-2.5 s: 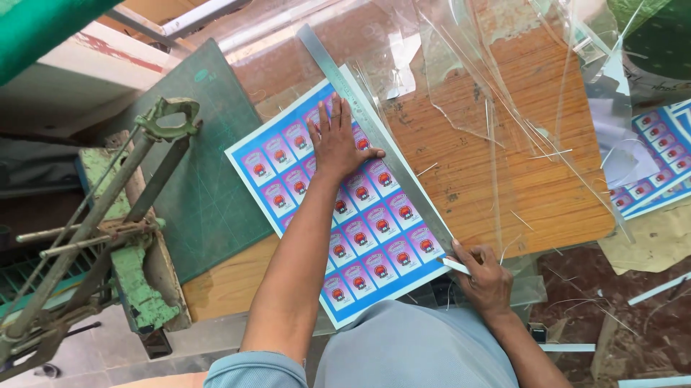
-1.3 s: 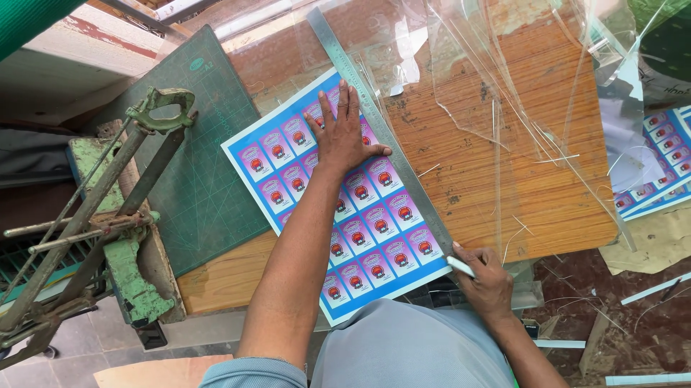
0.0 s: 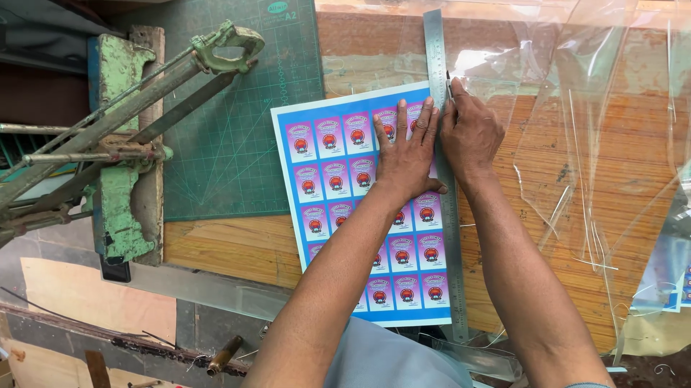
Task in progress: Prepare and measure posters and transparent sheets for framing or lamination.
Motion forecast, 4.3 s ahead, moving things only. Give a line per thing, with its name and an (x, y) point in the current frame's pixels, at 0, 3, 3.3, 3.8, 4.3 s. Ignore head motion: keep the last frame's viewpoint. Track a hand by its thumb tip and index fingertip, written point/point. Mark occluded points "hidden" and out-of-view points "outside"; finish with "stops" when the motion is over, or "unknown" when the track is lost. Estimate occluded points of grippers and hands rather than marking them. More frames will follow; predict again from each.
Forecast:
blue and pink printed label sheet: (365, 207) (151, 357) (268, 302) outside outside
long steel ruler: (446, 178) hidden (522, 180) stops
white utility knife: (450, 92) hidden (592, 317) stops
left hand: (443, 195)/(435, 108) outside (231, 375)/(236, 354) (419, 302)/(416, 265) (442, 311)/(413, 267)

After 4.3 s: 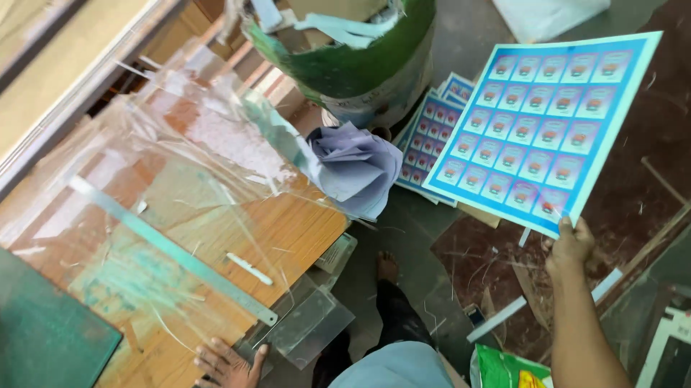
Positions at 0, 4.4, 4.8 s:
blue and pink printed label sheet: (534, 129) hidden outside
blue and pink printed label sheet: hidden outside (138, 373)
left hand: (266, 344)/(214, 336) outside outside
right hand: (564, 216)/(559, 212) outside/(29, 314) (231, 272)/(233, 262)

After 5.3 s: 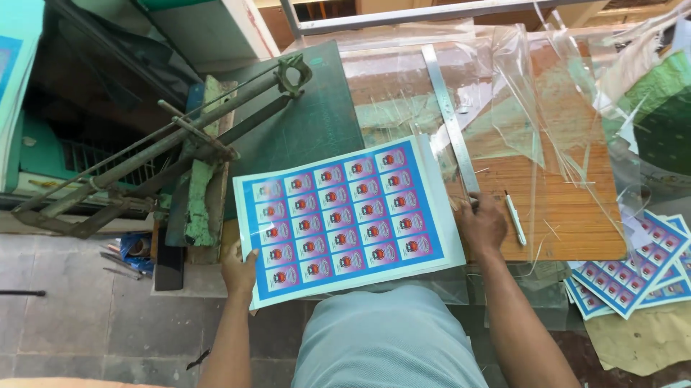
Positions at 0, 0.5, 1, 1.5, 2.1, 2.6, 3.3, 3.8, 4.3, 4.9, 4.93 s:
blue and pink printed label sheet: (343, 221) (337, 216) (353, 213) (338, 216) (335, 218) (341, 208) (352, 191) (350, 196) stops
long steel ruler: (453, 131) (434, 141) (448, 144) (438, 139) (428, 113) (443, 138) (464, 136) (461, 136) (456, 139) stops
white backing paper sheet: (443, 194) (434, 180) (448, 184) (437, 184) (425, 181) (438, 177) (437, 162) stops
left hand: (257, 251)/(245, 240) (254, 257)/(244, 246) (266, 254)/(249, 239) (257, 254)/(244, 242) (253, 265)/(238, 256) (270, 242)/(248, 230) (429, 178)/(405, 122) (426, 180)/(394, 123) stops
right hand: (462, 204)/(471, 196) (460, 220)/(471, 221) (474, 227)/(486, 224) (459, 221)/(467, 220) (434, 182)/(445, 176) (442, 214)/(455, 201) (456, 244)/(462, 222) (460, 243)/(465, 221) (458, 246)/(461, 224) stops

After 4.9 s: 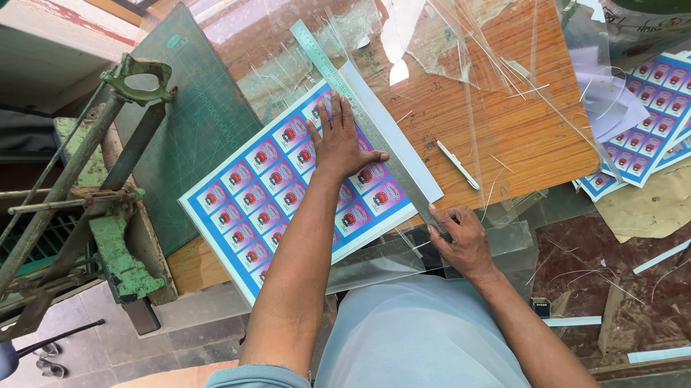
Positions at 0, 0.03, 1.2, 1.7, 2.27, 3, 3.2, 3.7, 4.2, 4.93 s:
blue and pink printed label sheet: (302, 194) (302, 194) (273, 176) (267, 171) (264, 171) (252, 171) (249, 169) (242, 165) (236, 166) (262, 182)
long steel ruler: (370, 131) (370, 132) (341, 138) (336, 132) (333, 131) (321, 143) (321, 150) (316, 153) (314, 160) (357, 189)
white utility knife: (458, 165) (458, 165) (425, 137) (368, 105) (338, 71) hidden hidden hidden hidden (429, 210)
left hand: (390, 162)/(343, 100) (390, 162)/(343, 100) (376, 168)/(338, 86) (372, 168)/(338, 82) (369, 165)/(336, 82) (358, 159)/(324, 78) (352, 141)/(318, 72) (355, 155)/(317, 65) (355, 155)/(317, 62) (367, 169)/(331, 101)
right hand: (429, 231)/(428, 209) (429, 231)/(428, 209) (435, 134)/(418, 133) (373, 108)/(372, 110) (348, 83)/(351, 59) (340, 95)/(337, 66) (347, 115)/(342, 86) (373, 191)/(370, 163) (388, 236)/(385, 208) (442, 216)/(452, 196)

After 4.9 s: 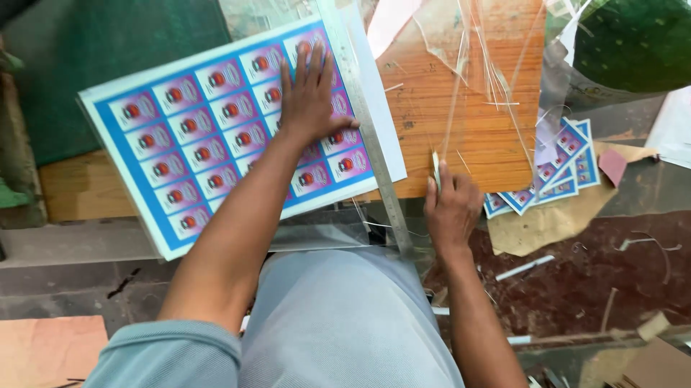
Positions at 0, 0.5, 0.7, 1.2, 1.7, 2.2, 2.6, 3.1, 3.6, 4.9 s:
blue and pink printed label sheet: (235, 138) (266, 170) (277, 173) (270, 176) (273, 173) (252, 169) (171, 170) (156, 163) (142, 168) (205, 220)
white utility knife: (436, 170) (438, 202) stops
white backing paper sheet: (380, 108) (380, 108) (380, 108) (380, 108) (380, 108) (348, 223) (346, 177) (320, 201) (412, 245) (620, 277)
thin white paper strip: hidden hidden (421, 150) (641, 140) hidden hidden hidden hidden hidden hidden
left hand: (355, 132)/(324, 53) (212, 206)/(140, 213) (210, 208)/(149, 215) (192, 211)/(158, 223) (190, 207)/(161, 217) (163, 218)/(146, 225) (105, 236)/(93, 243) (109, 232)/(103, 237) (198, 204)/(150, 197) (561, 319)/(561, 294)
right hand: (432, 182)/(443, 162) (404, 173)/(421, 173) (434, 165)/(444, 167) (654, 175)/(650, 175) unknown

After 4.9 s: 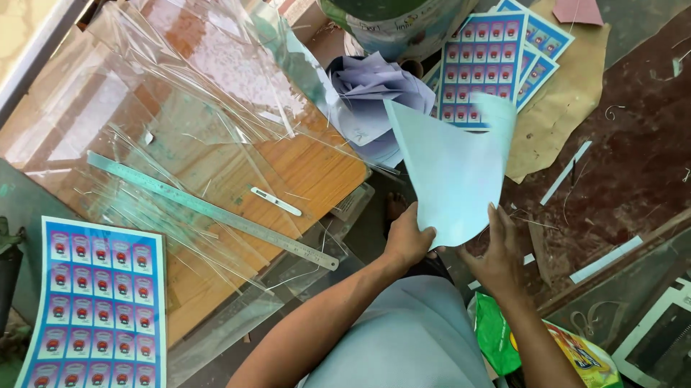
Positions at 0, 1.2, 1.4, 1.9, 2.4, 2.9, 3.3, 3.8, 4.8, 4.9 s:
blue and pink printed label sheet: (99, 307) (99, 307) (99, 307) (99, 307) (99, 307) (99, 307) (99, 307) (85, 299) (71, 283) (73, 283)
long steel ruler: (213, 211) (213, 211) (213, 211) (213, 211) (213, 211) (213, 211) (213, 211) (163, 198) (158, 193) (160, 193)
white backing paper sheet: (451, 167) (400, 184) (390, 175) (399, 157) (430, 113) (371, 114) (371, 114) hidden hidden hidden
left hand: (433, 232)/(432, 209) (395, 232)/(391, 222) (396, 229)/(388, 220) (390, 219)/(378, 219) (386, 226)/(379, 222) (385, 249)/(380, 238) (213, 304)/(216, 301) (112, 372)/(101, 380) (163, 334)/(167, 333) (185, 330)/(195, 327)
right hand: (455, 251)/(490, 206) (425, 229)/(420, 201) (423, 203)/(428, 163) (444, 180)/(422, 177) (461, 135)/(451, 112) (395, 153)/(402, 117) (400, 142)/(403, 137) (282, 232)/(291, 221) (272, 225)/(276, 217) (275, 224)/(279, 218)

